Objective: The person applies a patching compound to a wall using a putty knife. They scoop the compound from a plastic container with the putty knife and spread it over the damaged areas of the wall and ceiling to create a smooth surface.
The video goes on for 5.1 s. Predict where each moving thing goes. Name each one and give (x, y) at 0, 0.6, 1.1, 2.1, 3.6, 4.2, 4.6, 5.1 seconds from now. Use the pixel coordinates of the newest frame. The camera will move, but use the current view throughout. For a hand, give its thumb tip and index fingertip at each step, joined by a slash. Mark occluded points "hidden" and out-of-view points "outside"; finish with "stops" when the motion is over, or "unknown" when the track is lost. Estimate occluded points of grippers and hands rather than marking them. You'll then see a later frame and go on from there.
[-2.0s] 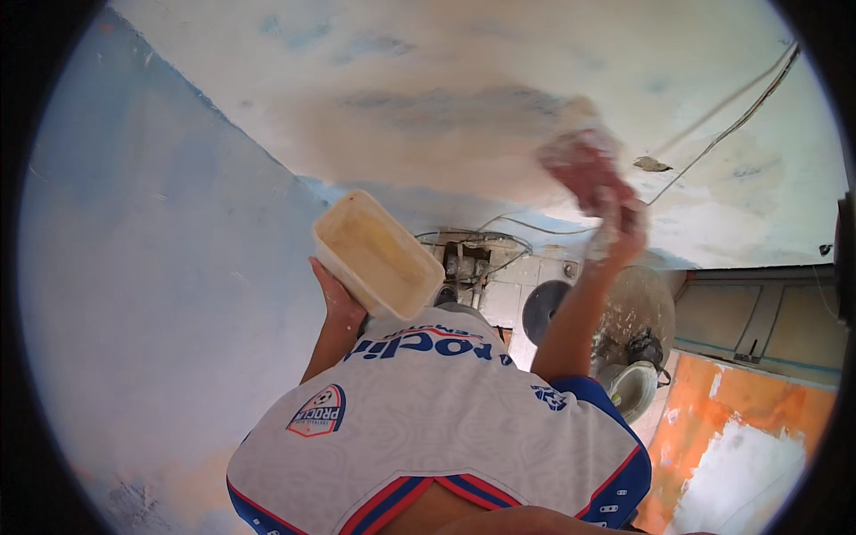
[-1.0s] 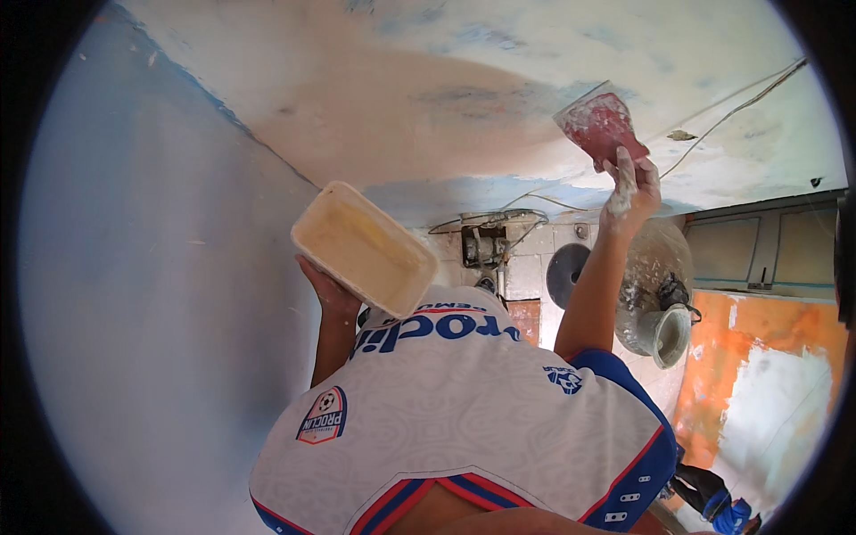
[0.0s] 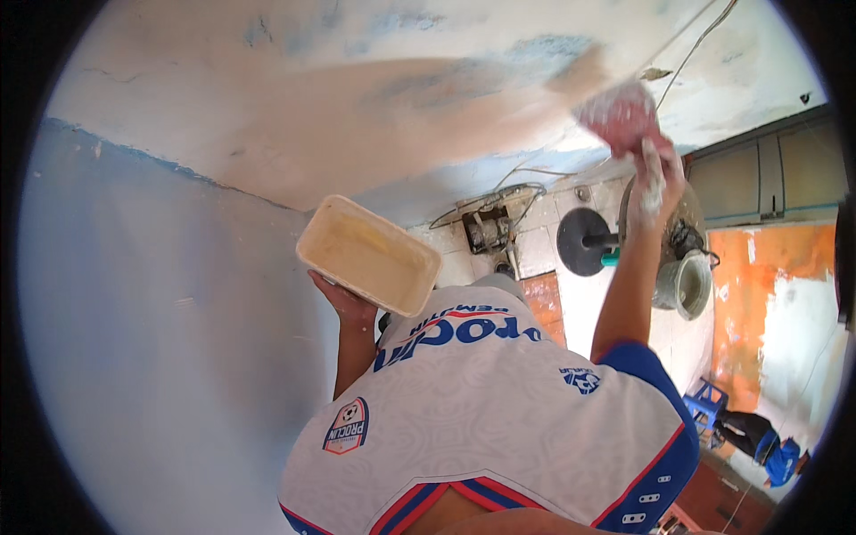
cream plastic container: (368, 255) (510, 201) (587, 234) (588, 341) (752, 274) (747, 248) (748, 254) (740, 268)
red putty knife: (621, 118) (653, 209) (676, 217) (664, 365) (775, 278) (764, 233) (764, 237) (762, 253)
left hand: (308, 264)/(334, 228) (465, 197)/(490, 171) (526, 256)/(546, 205) (570, 340)/(590, 321) (749, 260)/(749, 260) (746, 255)/(740, 243) (750, 268)/(742, 251) (736, 281)/(732, 265)
right hand: (646, 143)/(649, 148) (675, 236)/(686, 232) (701, 238)/(710, 235) (672, 381)/(676, 380) (775, 284)/(782, 275) (767, 237)/(766, 226) (768, 238)/(764, 227) (765, 252)/(763, 245)

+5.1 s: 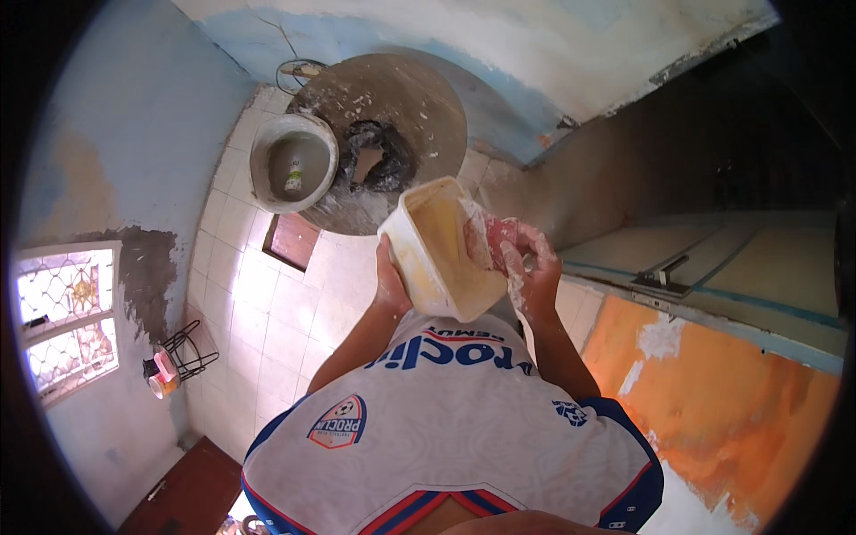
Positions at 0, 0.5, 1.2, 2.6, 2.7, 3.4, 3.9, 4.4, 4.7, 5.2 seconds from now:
cream plastic container: (439, 249) (449, 250) (406, 302) (499, 183) (505, 173) (539, 88) (536, 79) (532, 70) (537, 65) (524, 85)
red putty knife: (492, 238) (490, 229) (444, 301) (547, 161) (556, 149) (610, 78) (579, 48) (572, 54) (567, 69) (562, 74)
left hand: (380, 236)/(420, 226) (391, 259)/(426, 236) (348, 319)/(379, 288) (444, 180)/(471, 163) (447, 167)/(475, 151) (465, 43)/(505, 34) unknown
right hand: (505, 244)/(510, 229) (506, 222)/(503, 210) (461, 297)/(458, 281) (560, 156)/(559, 148) (573, 147)/(570, 139) (626, 98)/(630, 88) (585, 62)/(582, 49) (580, 67)/(574, 52) (576, 77)/(569, 61) (580, 90)/(570, 66)

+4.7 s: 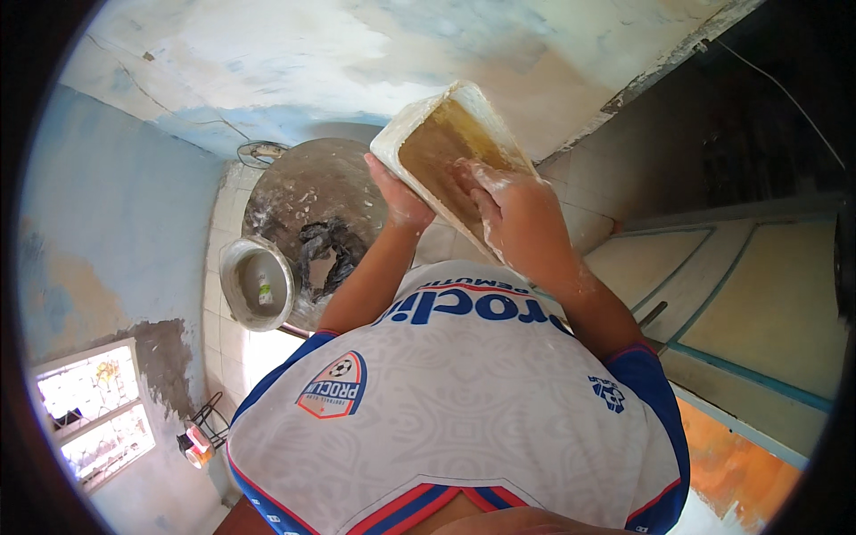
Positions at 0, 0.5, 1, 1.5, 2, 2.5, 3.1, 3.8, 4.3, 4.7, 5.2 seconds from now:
cream plastic container: (448, 158) (445, 175) (443, 178) (470, 159) (480, 118) (475, 112) (453, 115) (455, 122) (454, 124) (453, 126) (445, 124)
red putty knife: (468, 179) (468, 178) (496, 167) (538, 132) (570, 95) (575, 99) (639, 1) outside outside outside outside
left hand: (364, 158)/(410, 121) (370, 163)/(414, 134) (370, 167)/(409, 139) (405, 137)/(447, 125) (402, 108)/(442, 91) (402, 104)/(440, 83) (380, 110)/(414, 90) (379, 117)/(416, 99) unknown
right hand: (479, 189)/(470, 165) (494, 194)/(478, 163) (519, 180)/(524, 153) (572, 159)/(583, 133) (600, 122)/(603, 105) (608, 131)/(600, 111) (667, 27)/(674, 19) outside outside outside unknown

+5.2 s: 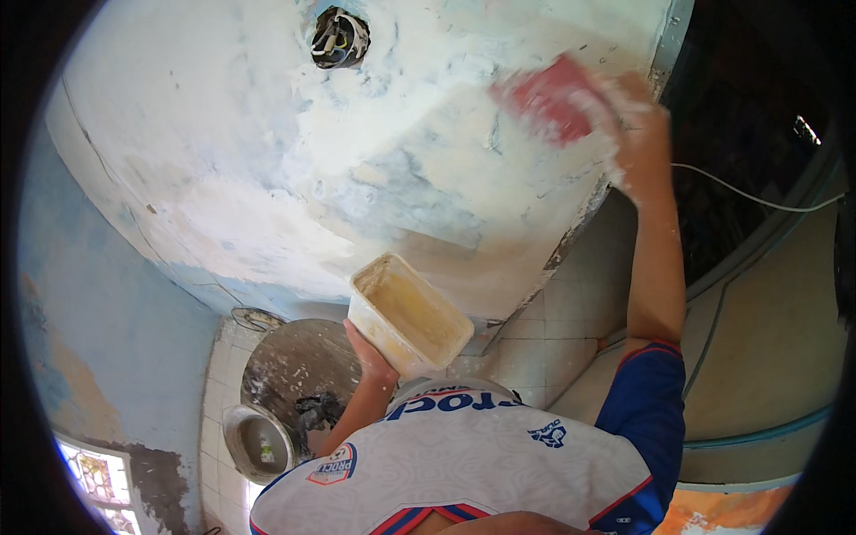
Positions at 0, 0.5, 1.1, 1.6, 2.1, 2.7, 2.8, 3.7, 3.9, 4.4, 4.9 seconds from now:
red putty knife: (548, 102) (551, 71) (536, 98) (529, 80) outside outside outside outside outside outside outside
right hand: (589, 86)/(589, 61) (582, 66)/(584, 40) (558, 91)/(556, 67) (538, 67)/(539, 48) outside outside outside outside outside outside outside

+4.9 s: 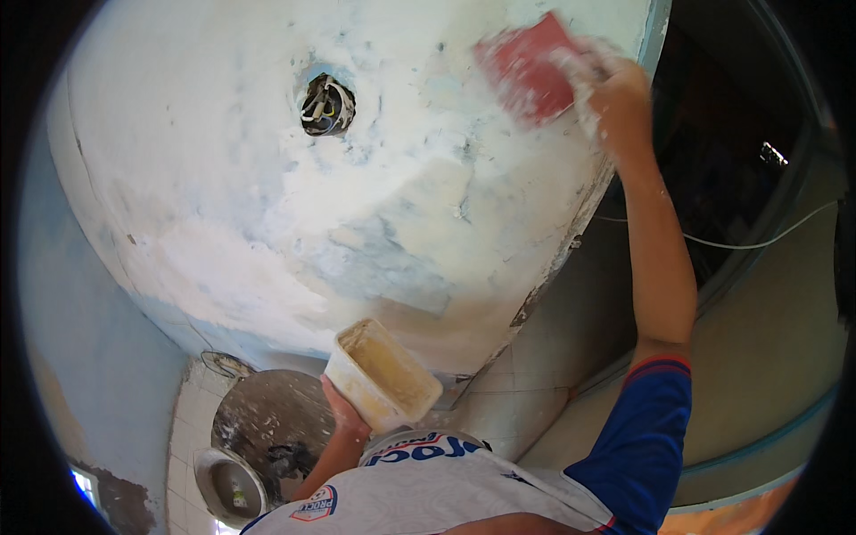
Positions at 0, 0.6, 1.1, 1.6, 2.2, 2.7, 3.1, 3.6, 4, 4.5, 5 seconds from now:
cream plastic container: (383, 374) (376, 375) (380, 377) (379, 380) (373, 389) (366, 421) (343, 414) (320, 424) (331, 426) (337, 408) (357, 387)
red putty knife: (528, 70) (530, 85) (608, 65) (593, 152) (428, 382) (481, 393) (430, 424) (445, 438) (435, 458) (470, 428) (477, 395)
left hand: (321, 377)/(352, 357) (317, 379)/(347, 358) (321, 381)/(350, 361) (320, 383)/(349, 361) (307, 396)/(334, 366) (291, 416)/(321, 389) (284, 423)/(307, 392) (268, 440)/(284, 406) (271, 450)/(285, 417) (267, 460)/(272, 404) (284, 450)/(283, 382)
right hand: (575, 53)/(582, 43) (574, 73)/(584, 62) (638, 74)/(644, 73) (602, 180)/(607, 164) (475, 398)/(467, 390) (509, 409)/(509, 394) (455, 422)/(455, 405) (457, 428)/(446, 414) (451, 441)/(442, 431) (507, 434)/(492, 432) (488, 420)/(468, 419)

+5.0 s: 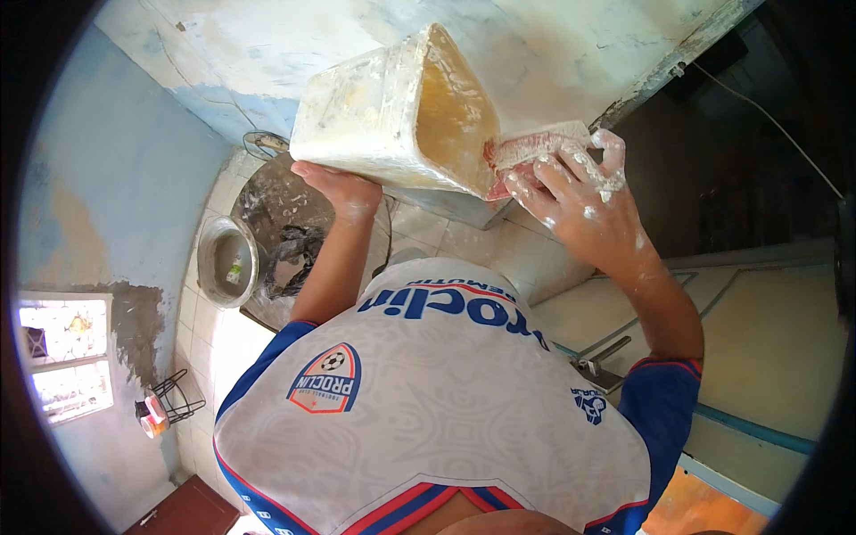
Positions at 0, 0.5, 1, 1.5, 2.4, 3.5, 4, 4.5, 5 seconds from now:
cream plastic container: (397, 116) (376, 101) (384, 107) (394, 112) (393, 169) (398, 165) (399, 168) (427, 171) (446, 176)
red putty knife: (535, 154) (503, 109) (490, 92) (498, 88) hidden hidden hidden hidden hidden
left hand: (286, 170)/(314, 105) (269, 148)/(298, 106) (296, 163)/(304, 113) (301, 146)/(319, 114) (310, 173)/(346, 151) (321, 168)/(357, 151) (324, 173)/(358, 154) (350, 168)/(384, 154) (372, 169)/(407, 156)
right hand: (537, 193)/(516, 179) (512, 146)/(485, 134) (500, 130)/(467, 111) (519, 131)/(495, 110) unknown

